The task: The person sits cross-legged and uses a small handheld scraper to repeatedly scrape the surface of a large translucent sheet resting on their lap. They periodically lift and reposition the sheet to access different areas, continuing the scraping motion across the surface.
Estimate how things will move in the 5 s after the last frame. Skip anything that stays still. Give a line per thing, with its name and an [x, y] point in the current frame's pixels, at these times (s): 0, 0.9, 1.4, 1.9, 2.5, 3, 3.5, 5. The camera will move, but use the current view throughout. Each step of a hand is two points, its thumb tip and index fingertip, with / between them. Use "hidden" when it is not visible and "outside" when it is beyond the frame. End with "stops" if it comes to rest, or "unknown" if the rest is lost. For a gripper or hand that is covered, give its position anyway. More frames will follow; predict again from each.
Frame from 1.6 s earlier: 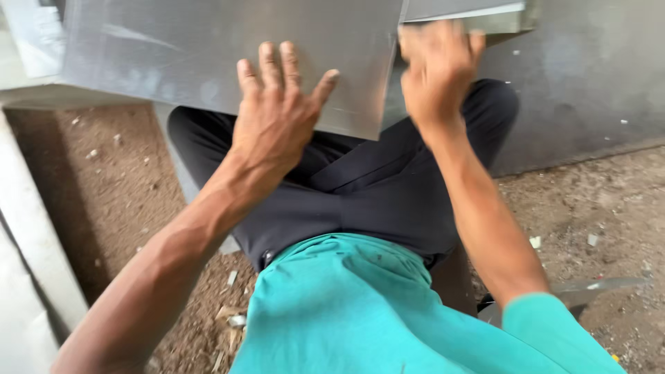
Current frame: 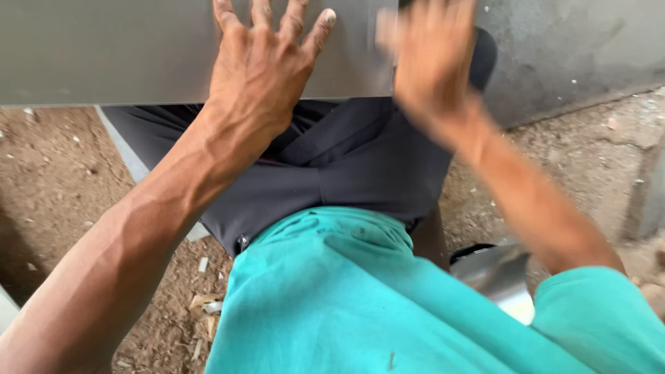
small dark metal scraper: hidden [465, 70] [426, 77] [339, 99] outside [441, 110] [479, 58] [422, 61]
large gray metal sheet: [187, 42] [183, 23] [185, 30] [170, 28] [164, 4] outside outside outside
left hand: [281, 79]/[335, 1] [297, 86]/outside [294, 82]/outside [291, 82]/outside [238, 63]/[298, 15] [403, 30]/outside [213, 107]/[290, 40] [297, 66]/[343, 12]

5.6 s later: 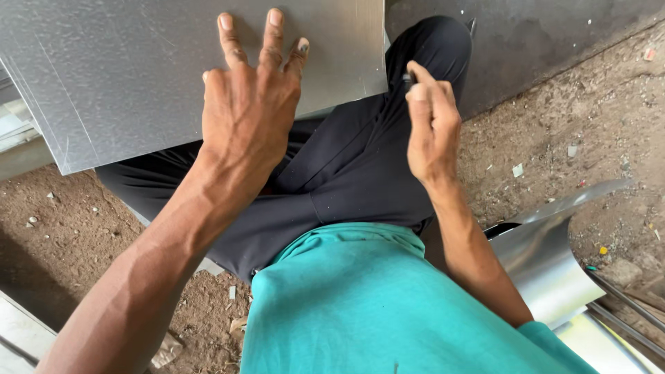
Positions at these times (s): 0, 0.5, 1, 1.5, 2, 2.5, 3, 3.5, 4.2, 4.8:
small dark metal scraper: [409, 82] [398, 109] [387, 95] [401, 64] [395, 74] [389, 84] [551, 265] [530, 334] [491, 44] [379, 70]
large gray metal sheet: [197, 57] [192, 50] [194, 59] [168, 48] [158, 31] outside [521, 111] outside hidden hidden
left hand: [257, 102]/[299, 40] [266, 103]/[299, 35] [268, 107]/[301, 41] [236, 106]/[272, 59] [239, 102]/[264, 60] [217, 184]/[214, 138] [429, 132]/[431, 137] outside outside unknown
right hand: [416, 96]/[412, 78] [372, 109]/[375, 92] [369, 105]/[374, 90] [410, 71]/[408, 57] [362, 172]/[351, 163] [407, 49]/[376, 75] [530, 254]/[536, 259] [531, 315]/[518, 319] [470, 24]/[459, 22] [348, 63]/[350, 44]

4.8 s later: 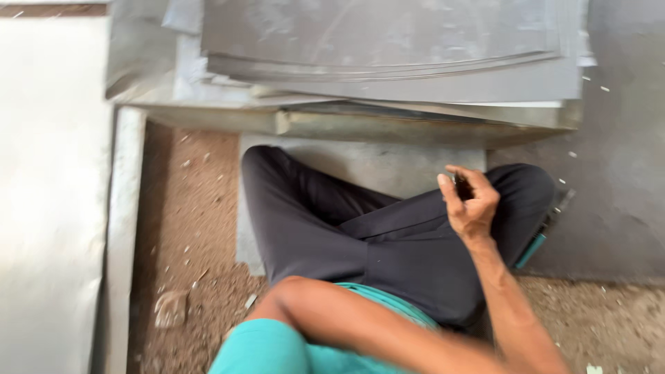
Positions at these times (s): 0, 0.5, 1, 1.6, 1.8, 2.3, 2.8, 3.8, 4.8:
small dark metal scraper: [461, 186] [519, 226] [642, 200] [578, 170] [558, 161] [506, 137] [522, 163] [553, 213] hidden
large mottled gray metal sheet: [379, 26] [364, 33] [370, 102] [388, 125] [406, 134] [355, 128] [342, 127] [369, 129] [342, 123]
teal-handled tin snips: [542, 231] [542, 231] [542, 231] [543, 253] hidden hidden hidden hidden hidden
right hand: [441, 173]/[448, 164] [525, 216]/[517, 200] [653, 171]/[651, 181] [533, 221]/[546, 242] [535, 214]/[538, 227] [521, 143]/[519, 136] [502, 138]/[495, 137] [572, 214]/[559, 201] [477, 136]/[458, 135]

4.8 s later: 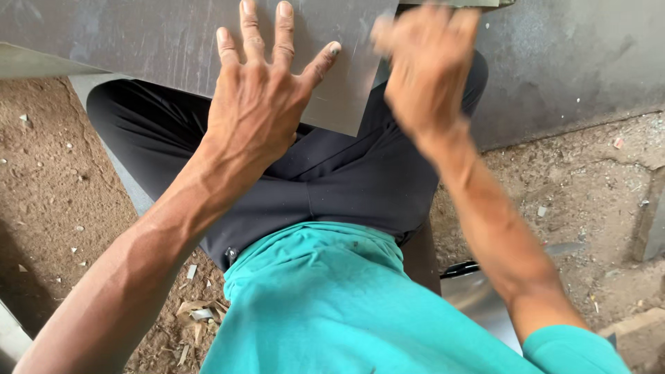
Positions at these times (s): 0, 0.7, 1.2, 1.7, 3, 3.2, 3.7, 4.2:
small dark metal scraper: hidden [380, 71] [418, 52] [464, 30] [420, 81] [340, 95] [433, 105] [416, 110]
large mottled gray metal sheet: [197, 36] [196, 33] [199, 8] [217, 8] [225, 36] [235, 33] [225, 38] [177, 18]
left hand: [283, 92]/[337, 40] [285, 90]/[335, 37] [273, 113]/[318, 71] [273, 65]/outside [275, 95]/[335, 40] [277, 95]/[332, 39] [272, 100]/[336, 43] [225, 75]/[280, 48]
right hand: [393, 21]/[370, 24] [393, 58]/[379, 55] [374, 161]/[365, 159] [436, 45]/[445, 30] [411, 82]/[419, 69] [372, 94]/[377, 92] [428, 104]/[438, 88] [416, 101]/[420, 91]

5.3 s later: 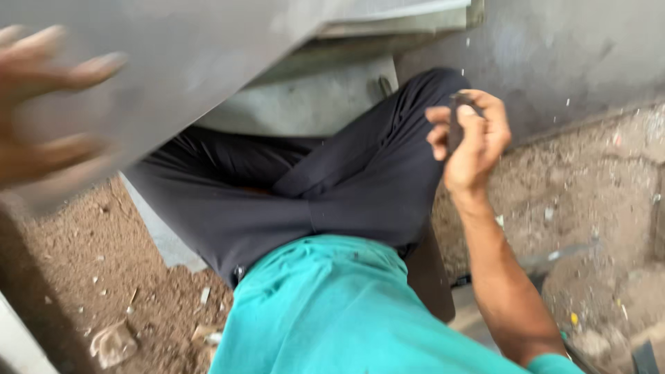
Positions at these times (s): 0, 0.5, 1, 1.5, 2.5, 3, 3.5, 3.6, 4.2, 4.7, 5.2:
small dark metal scraper: [457, 123] [361, 35] [387, 69] [412, 101] [413, 132] [360, 37] [469, 130] [445, 101] [336, 62] [340, 100] [344, 129]
large mottled gray metal sheet: [135, 62] [185, 77] [189, 87] [227, 95] [213, 79] [180, 75] [227, 70] [228, 73] [170, 100] [178, 80] [225, 75]
left hand: [169, 133]/[198, 51] [266, 117]/[317, 66] [276, 121]/[325, 68] [330, 133]/[362, 51] [293, 115]/[343, 52] [285, 118]/[320, 62] [173, 170]/[215, 103] [264, 118]/[286, 34] [245, 135]/[283, 91] [251, 137]/[285, 81] [298, 126]/[333, 65]
right hand: [453, 104]/[441, 99] [381, 27]/[376, 19] unknown

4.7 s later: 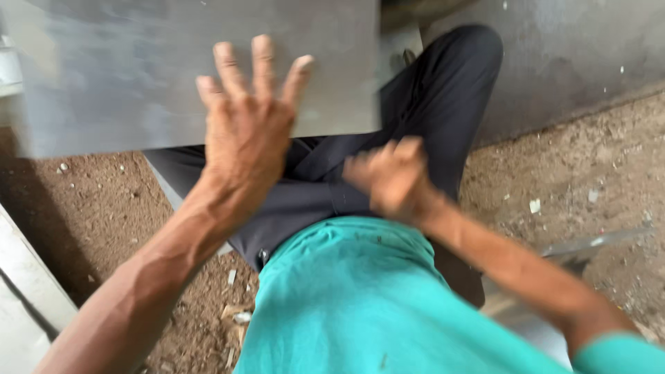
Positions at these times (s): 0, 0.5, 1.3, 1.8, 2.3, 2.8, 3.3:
small dark metal scraper: [365, 70] [369, 103] [431, 119] [400, 107] [404, 117] [408, 126] [565, 207]
large mottled gray metal sheet: [197, 57] [243, 53] [244, 63] [241, 61] [200, 54] [206, 16] [469, 65]
left hand: [273, 116]/[306, 54] [320, 102]/[357, 33] [313, 98]/[356, 35] [305, 101]/[351, 32] [263, 115]/[312, 64] [296, 204]/[295, 163] [389, 125]/[374, 103]
right hand: [353, 108]/[347, 106] [374, 99]/[388, 103] [419, 113]/[427, 97] [396, 101]/[402, 92] unknown

